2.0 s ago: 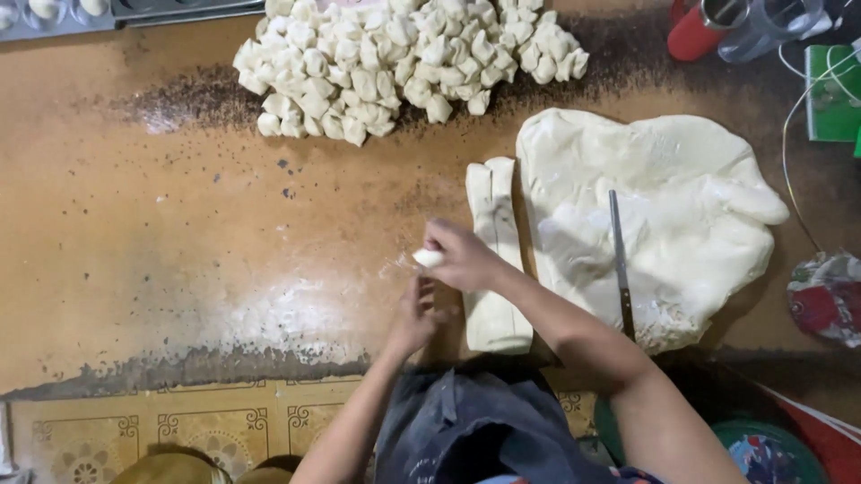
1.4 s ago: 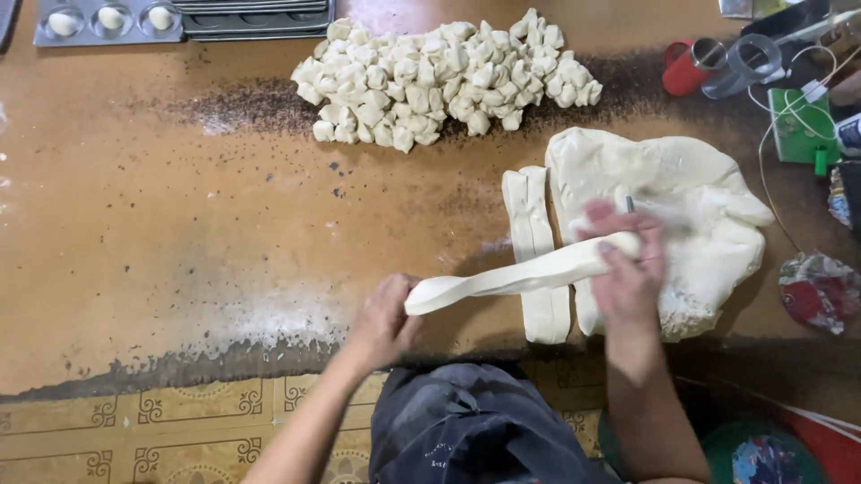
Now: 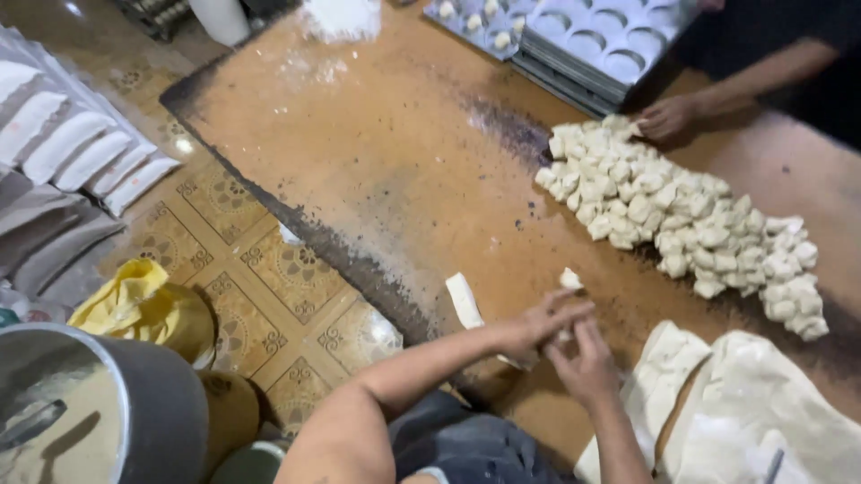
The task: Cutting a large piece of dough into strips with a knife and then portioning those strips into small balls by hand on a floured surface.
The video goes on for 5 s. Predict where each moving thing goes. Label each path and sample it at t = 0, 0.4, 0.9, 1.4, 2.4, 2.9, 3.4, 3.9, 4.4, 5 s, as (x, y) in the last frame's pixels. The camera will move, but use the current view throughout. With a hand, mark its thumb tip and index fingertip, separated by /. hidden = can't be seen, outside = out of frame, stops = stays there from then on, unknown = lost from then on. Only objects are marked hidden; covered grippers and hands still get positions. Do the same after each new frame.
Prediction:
long dough strip: (482, 329) (499, 341) (489, 331) (504, 326) (485, 313) (518, 317) (546, 313) (540, 344) (554, 326) (555, 322)
left hand: (539, 343)/(582, 294) (563, 365)/(558, 365) (563, 344)/(554, 346) (550, 335)/(566, 303) (535, 336)/(554, 324) (543, 325)/(548, 318) (540, 345)/(559, 297) (540, 353)/(530, 353) (548, 332)/(545, 330) (551, 329)/(556, 326)
right hand: (556, 333)/(571, 309) (576, 331)/(592, 336) (561, 324)/(574, 326) (547, 325)/(555, 317) (546, 318)/(569, 300) (535, 317)/(546, 298) (546, 330)/(560, 313) (547, 319)/(569, 323) (541, 317)/(552, 308) (555, 315)/(561, 308)

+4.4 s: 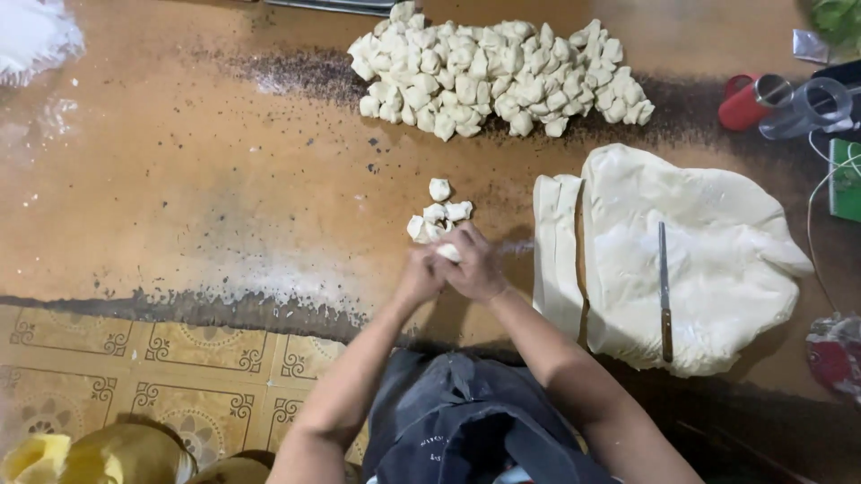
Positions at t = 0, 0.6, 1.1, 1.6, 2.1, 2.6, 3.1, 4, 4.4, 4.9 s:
long dough strip: (447, 255) (442, 253) (452, 256) (449, 241) (482, 297) hidden hidden hidden hidden hidden
long dough strip: (546, 258) (546, 258) (546, 258) (546, 258) (546, 258) (546, 258) (531, 214) (563, 262) (407, 272) (379, 268)
handful of small dough pieces: (437, 215) (437, 215) (437, 215) (437, 215) (437, 215) (472, 180) (613, 15) hidden hidden hidden
left hand: (449, 260)/(446, 258) (450, 255)/(452, 250) (440, 280)/(457, 219) (463, 278)/(466, 251) (467, 292)/(467, 295) (465, 199)/(470, 165) (550, 154)/(539, 128) (489, 290)/(495, 280) (497, 328)/(503, 286) (474, 250)/(473, 226)
right hand: (434, 252)/(438, 238) (443, 244)/(444, 235) (443, 269)/(449, 252) (470, 263)/(478, 217) (462, 242)/(480, 238) (464, 209)/(489, 167) (531, 128)/(531, 121) (676, 250)/(734, 217) (489, 292)/(499, 279) (459, 248)/(462, 219)

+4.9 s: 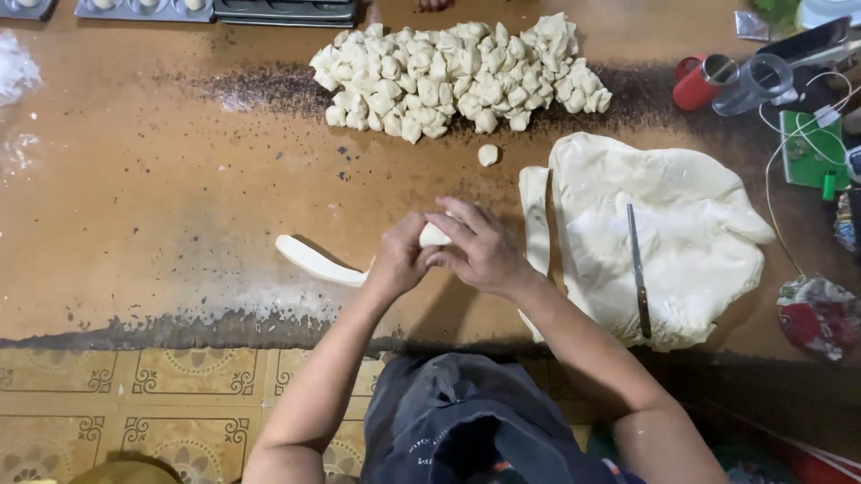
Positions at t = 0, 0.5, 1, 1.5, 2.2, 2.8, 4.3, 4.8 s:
long dough strip: (357, 276) (372, 276) (368, 277) (365, 271) (355, 273) (343, 265) (412, 264) (439, 286)
left hand: (448, 249)/(444, 225) (467, 296)/(457, 289) (455, 288)/(450, 293) (429, 263)/(429, 251) (404, 277)/(413, 274) (393, 262)/(387, 258) (423, 279)/(425, 256) (443, 279)/(434, 294)
right hand: (428, 247)/(428, 219) (454, 257)/(471, 236) (445, 248)/(456, 244) (416, 252)/(419, 242) (394, 246)/(407, 242) (370, 259)/(369, 234) (438, 253)/(446, 221) (434, 241)/(453, 242)

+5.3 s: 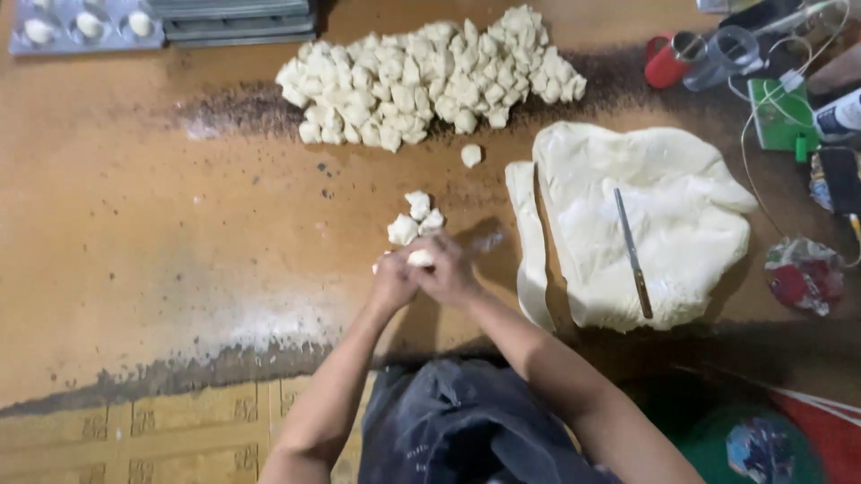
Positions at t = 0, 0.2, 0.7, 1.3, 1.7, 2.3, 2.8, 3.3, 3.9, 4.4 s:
long dough strip: (418, 259) (458, 307) (464, 268) (438, 255) hidden hidden hidden hidden hidden hidden
long dough strip: (530, 242) (530, 242) (530, 242) (530, 242) (530, 242) (530, 242) (535, 236) (420, 241) (368, 288) (390, 293)
handful of small dough pieces: (412, 225) (412, 225) (412, 225) (412, 225) (412, 225) (510, 58) hidden hidden hidden hidden
left hand: (425, 275)/(425, 266) (462, 304)/(461, 304) (459, 286)/(457, 288) (435, 268)/(431, 268) (402, 289)/(385, 258) (483, 97)/(456, 43) (547, 296)/(523, 279) (379, 298)/(386, 270) (424, 253)/(411, 214) (456, 300)/(447, 308)
right hand: (406, 267)/(411, 250) (432, 259)/(448, 244) (452, 263)/(459, 257) (426, 266)/(430, 238) (430, 277)/(453, 221) (493, 92)/(556, 39) (502, 181)/(521, 166) (496, 234)/(518, 235) (412, 248)/(400, 230) (444, 258)/(457, 256)

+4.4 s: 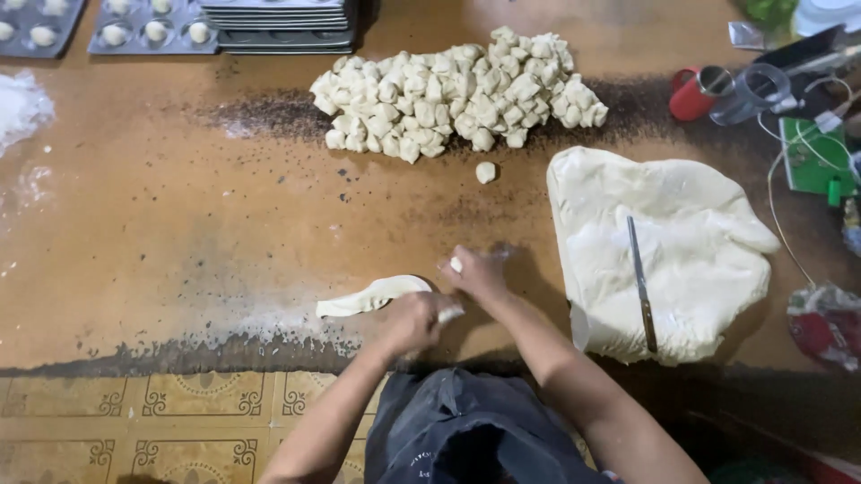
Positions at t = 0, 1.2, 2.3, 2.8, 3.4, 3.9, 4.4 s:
long dough strip: (387, 289) (381, 288) (347, 293) (358, 300) (369, 286) (422, 306) (410, 262)
left hand: (452, 302)/(443, 310) (445, 282)/(435, 292) (410, 268)/(412, 230) (387, 292)/(382, 238) (390, 285)/(383, 235) (430, 302)/(428, 304) (421, 283)/(418, 271)
right hand: (445, 261)/(458, 261) (433, 259)/(446, 255) (400, 261)/(402, 252) (385, 279)/(390, 259) (386, 271)/(396, 236) (421, 258)/(433, 249) (395, 261)/(408, 248)

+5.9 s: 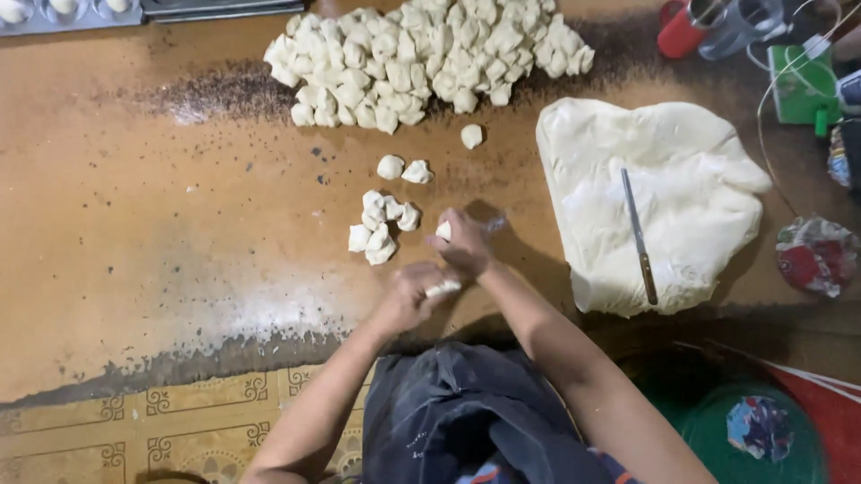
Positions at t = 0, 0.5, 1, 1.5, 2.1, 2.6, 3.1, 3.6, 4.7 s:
knife with wooden handle: (638, 238) (638, 238) (638, 238) (638, 238) (659, 236) (613, 190) (595, 225) (662, 316) (670, 365)
long dough strip: (441, 288) (436, 255) hidden hidden hidden hidden hidden hidden hidden
handful of small dough pieces: (383, 215) (383, 215) (391, 203) (386, 35) hidden hidden hidden hidden hidden
left hand: (451, 288)/(443, 290) (437, 285)/(431, 282) (390, 239)/(379, 197) (385, 219)/(369, 188) (540, 231)/(529, 220) (550, 144)/(548, 133) (533, 149)/(537, 136) (547, 222)/(546, 212) (534, 300)/(531, 293)
right hand: (427, 250)/(437, 229) (421, 248)/(430, 242) (395, 219)/(401, 163) (486, 170)/(492, 137) (666, 258)/(660, 257) (623, 226)/(618, 189) (613, 276)/(599, 235) (671, 357)/(663, 321) (685, 404)/(672, 366)

